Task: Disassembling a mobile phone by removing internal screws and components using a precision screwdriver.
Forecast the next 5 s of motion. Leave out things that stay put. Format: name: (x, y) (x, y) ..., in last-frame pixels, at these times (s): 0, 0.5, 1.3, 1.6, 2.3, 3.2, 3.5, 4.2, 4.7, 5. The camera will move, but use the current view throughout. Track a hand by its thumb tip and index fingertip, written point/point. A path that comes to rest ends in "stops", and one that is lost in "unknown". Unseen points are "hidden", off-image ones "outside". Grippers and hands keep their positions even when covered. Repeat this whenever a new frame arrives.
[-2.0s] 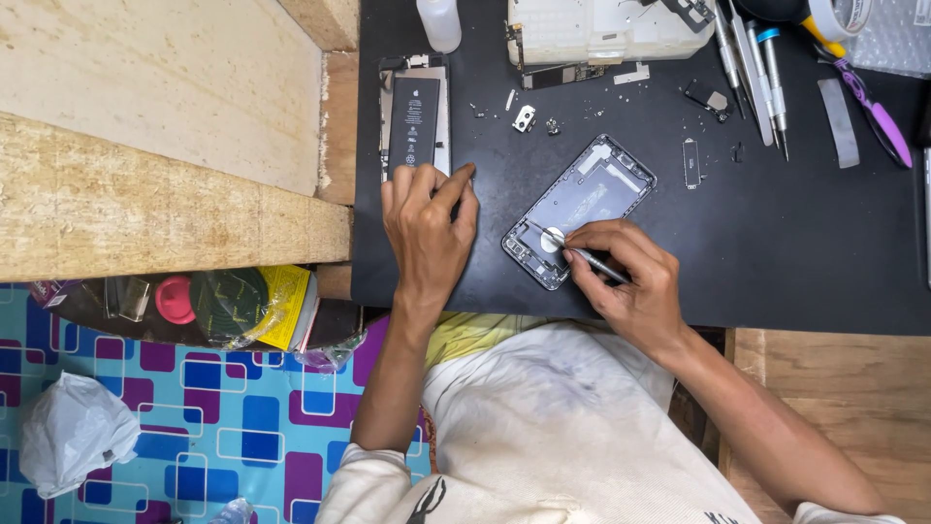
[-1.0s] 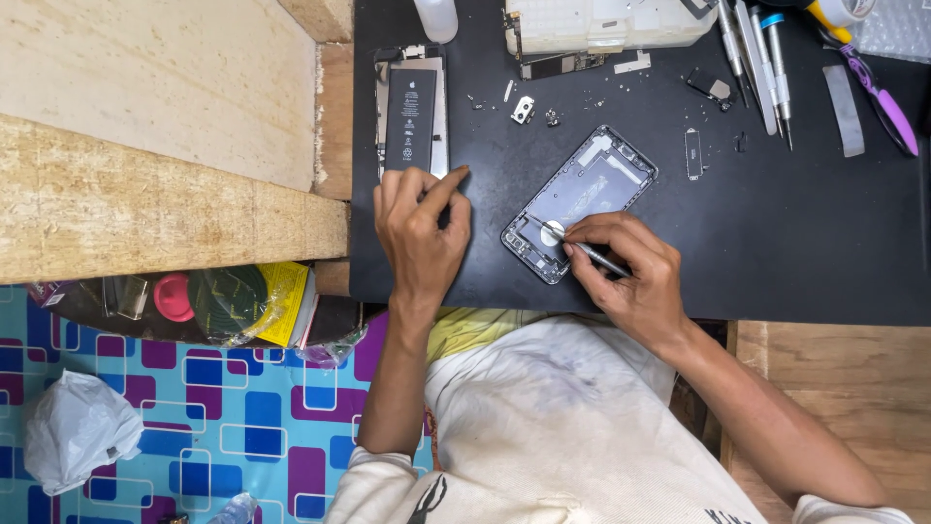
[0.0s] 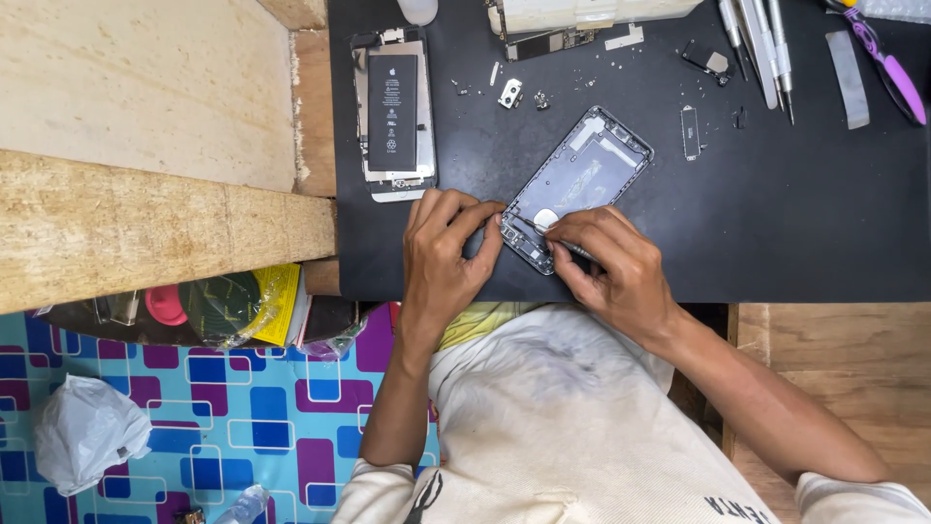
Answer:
left hand: (496, 216)/(504, 208) (500, 219)/(508, 214) (500, 223)/(509, 215) (499, 223)/(508, 215) (499, 224)/(508, 214) (497, 221)/(508, 211) (498, 222)/(507, 202) (455, 192)/(459, 187) (438, 175)/(448, 164) (444, 188)/(449, 175)

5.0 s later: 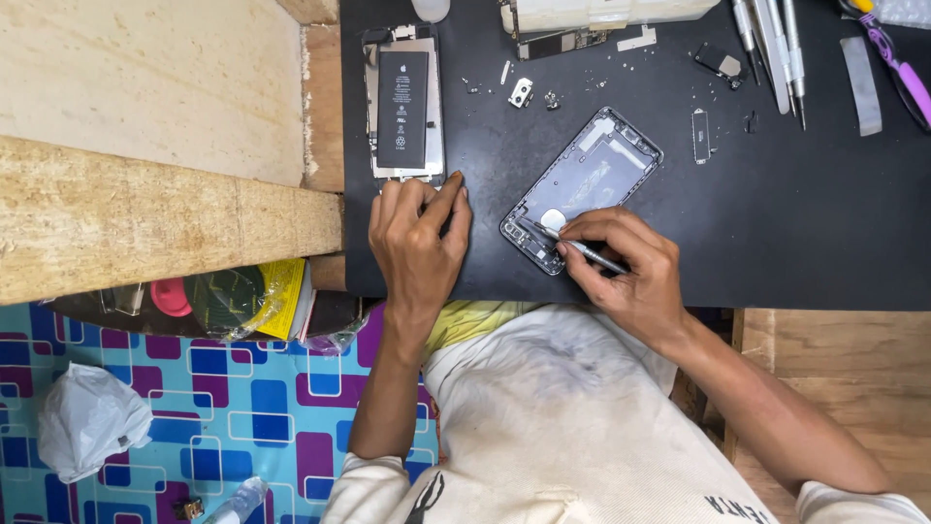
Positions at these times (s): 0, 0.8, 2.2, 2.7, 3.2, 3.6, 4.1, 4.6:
silver precision screwdriver: (576, 246) (580, 248) (602, 209) stops
left hand: (455, 189)/(461, 177) (465, 179)/(465, 164) (521, 204)/(539, 185) (520, 203)/(541, 182) (519, 207)/(542, 185) (508, 207)/(540, 185) stops
right hand: (562, 241)/(564, 241) (564, 241)/(563, 239) (593, 202)/(591, 205) (595, 200)/(590, 203) (583, 203)/(581, 204) (582, 202)/(581, 203) (583, 202)/(585, 199) (578, 205)/(588, 198)

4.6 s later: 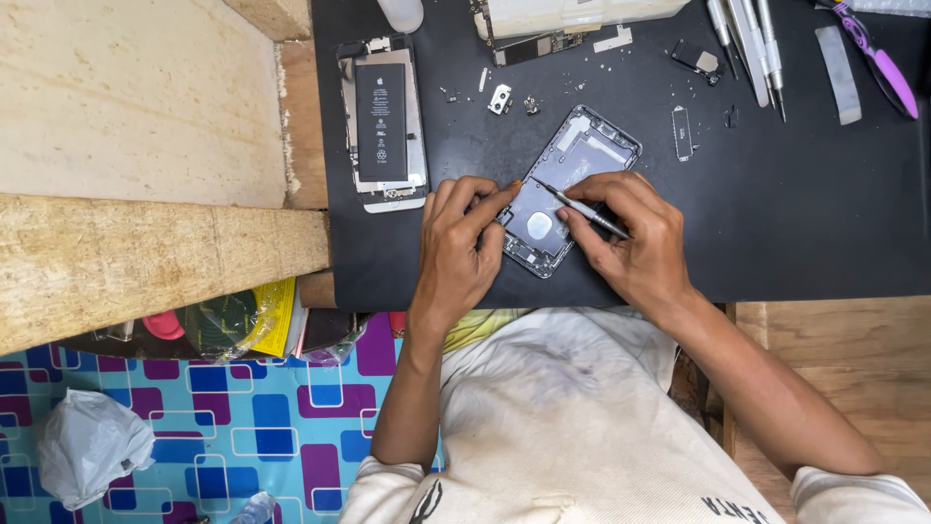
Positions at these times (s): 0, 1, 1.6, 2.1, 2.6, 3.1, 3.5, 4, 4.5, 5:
silver precision screwdriver: (582, 208) (581, 209) (580, 210) (578, 223) (575, 223) (579, 222) (581, 217) (587, 206) (579, 216) (600, 190)
left hand: (491, 216)/(524, 188) (494, 216)/(524, 188) (492, 217)/(523, 187) (509, 205)/(513, 180) (484, 198)/(485, 190) (459, 153)/(465, 151) (458, 153)/(465, 151) (444, 152)/(455, 140) (530, 191)/(538, 177) (523, 181)/(529, 157)
right hand: (564, 205)/(574, 199) (572, 200)/(571, 201) (570, 202)/(571, 199) (567, 216)/(568, 216) (566, 217)/(567, 219) (567, 214)/(571, 214) (571, 208)/(570, 207) (583, 198)/(581, 194) (583, 208)/(582, 194) (592, 183)/(587, 179)

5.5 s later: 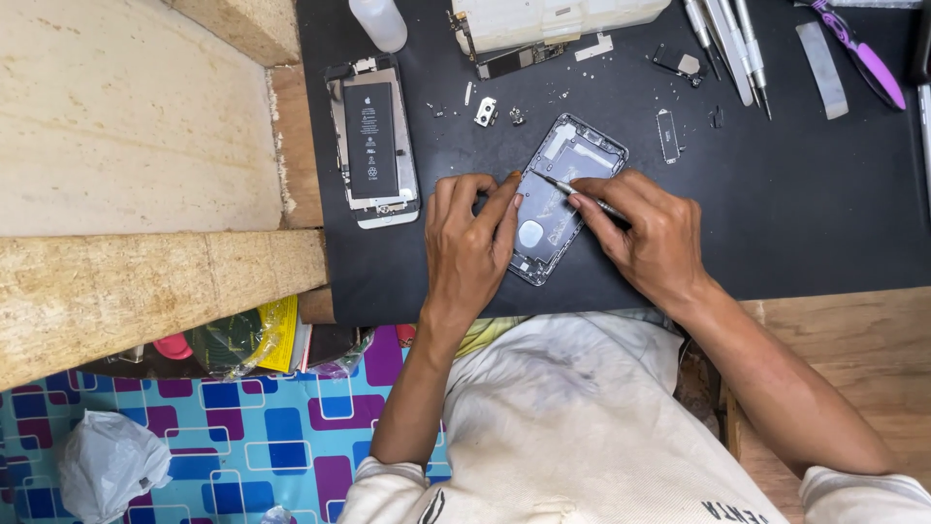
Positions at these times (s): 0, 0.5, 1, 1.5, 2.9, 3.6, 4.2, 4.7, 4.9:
silver precision screwdriver: (580, 196) (579, 196) (578, 196) (578, 197) (581, 198) (581, 199) (582, 202) (578, 215) (583, 209)
left hand: (518, 195)/(523, 174) (518, 195)/(520, 174) (519, 196)/(522, 173) (519, 195)/(522, 175) (521, 199)/(524, 175) (520, 199)/(523, 175) (517, 197)/(514, 172) (510, 200)/(513, 189) (468, 185)/(471, 177)
right hand: (579, 193)/(572, 188) (576, 195)/(572, 188) (577, 195)/(573, 188) (575, 197)/(571, 188) (565, 198)/(574, 181) (571, 198)/(573, 184) stops

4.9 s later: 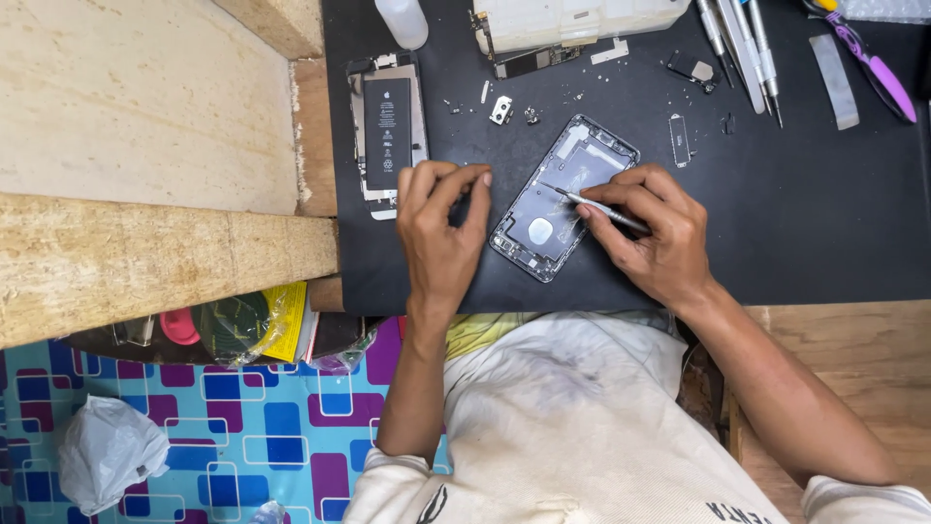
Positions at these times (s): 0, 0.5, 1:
left hand: (486, 178)/(489, 170) (471, 162)/(476, 155) (466, 166)/(475, 155)

